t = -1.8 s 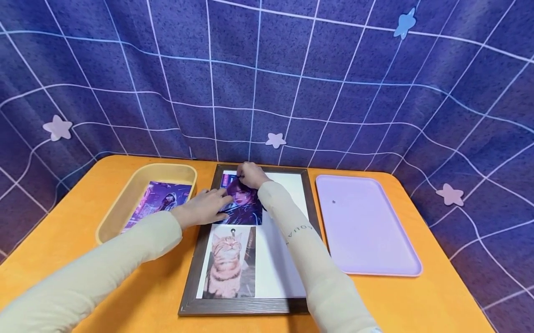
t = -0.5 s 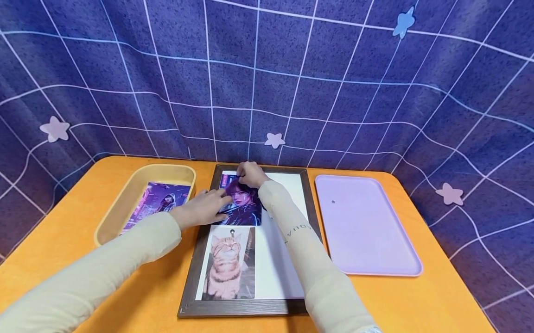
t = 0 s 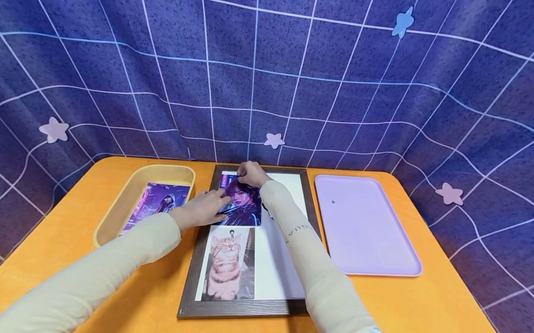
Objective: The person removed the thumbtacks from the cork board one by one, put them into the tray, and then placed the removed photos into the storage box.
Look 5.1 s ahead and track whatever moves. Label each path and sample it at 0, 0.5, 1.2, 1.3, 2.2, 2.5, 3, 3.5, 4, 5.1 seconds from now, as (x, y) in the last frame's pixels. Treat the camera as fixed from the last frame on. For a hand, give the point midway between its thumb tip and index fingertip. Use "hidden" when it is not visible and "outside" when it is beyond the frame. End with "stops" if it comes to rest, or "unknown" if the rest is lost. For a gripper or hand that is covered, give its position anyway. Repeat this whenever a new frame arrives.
small metal thumbtack: hidden hidden hidden hidden (245, 174) (251, 175) (265, 178) (284, 179) (307, 182) (333, 192)
right hand: (233, 178) (234, 179) (234, 177) (234, 177) (239, 171) (245, 172) (260, 176) (279, 178) (301, 181) (328, 191)

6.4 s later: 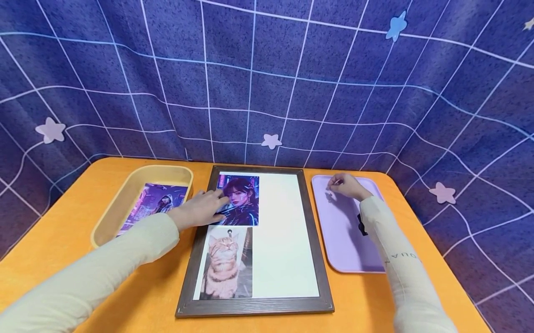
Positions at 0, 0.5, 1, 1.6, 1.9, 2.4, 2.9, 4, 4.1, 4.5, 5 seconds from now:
right hand: (324, 188) (315, 181) (296, 180) (276, 181) (268, 182) (257, 180) (252, 178) stops

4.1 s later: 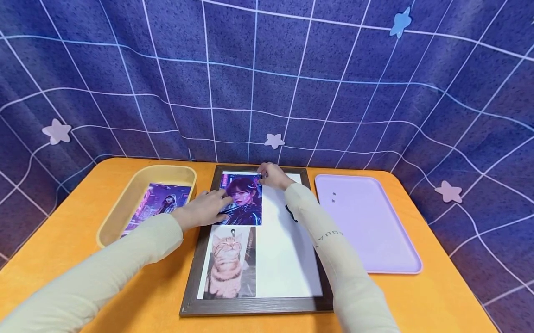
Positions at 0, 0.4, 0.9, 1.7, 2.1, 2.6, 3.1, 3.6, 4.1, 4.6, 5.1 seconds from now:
left hand: (225, 210) (226, 209) (223, 206) (194, 194) (164, 192) (130, 189) (110, 191) (112, 203) stops
right hand: (253, 178) (252, 178) (252, 179) (252, 178) (252, 178) (252, 178) (252, 178) (252, 178) (250, 174) (251, 169) (252, 162)

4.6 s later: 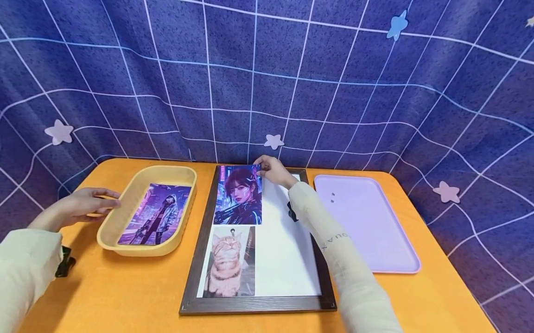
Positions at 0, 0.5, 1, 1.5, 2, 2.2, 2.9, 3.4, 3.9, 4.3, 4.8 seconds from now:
purple portrait photo of a woman: (239, 193) (240, 188) (241, 182) (231, 178) (211, 182) (200, 187) (166, 194) (159, 189) (155, 199) (156, 204) (157, 208)
right hand: (251, 170) (252, 162) (253, 155) (245, 151) (227, 154) (216, 157) (186, 162) (181, 161) (177, 170) (176, 174) (177, 179)

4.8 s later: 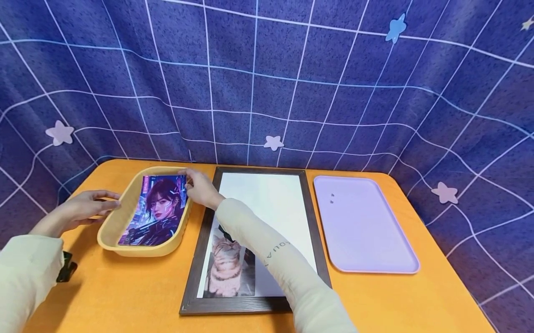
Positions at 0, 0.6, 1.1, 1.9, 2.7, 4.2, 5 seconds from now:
left hand: (116, 202) (116, 202) (116, 202) (114, 197) (137, 187) (199, 221) (215, 246)
right hand: (178, 179) (179, 179) (178, 179) (199, 179) (221, 192) (226, 228) (224, 231)

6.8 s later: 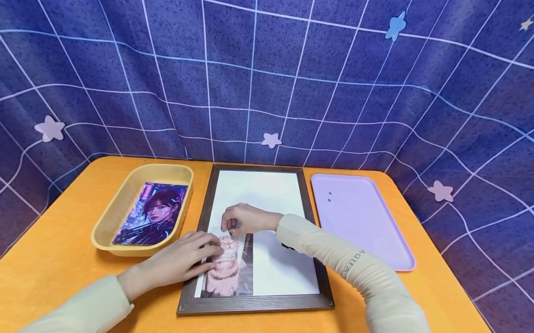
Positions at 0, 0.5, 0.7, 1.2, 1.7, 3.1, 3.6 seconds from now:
small metal thumbtack: (229, 230) (229, 230) (229, 230) (229, 231) (228, 231) (227, 227) (241, 213)
right hand: (222, 232) (222, 232) (222, 232) (221, 232) (222, 233) (223, 228) (239, 215)

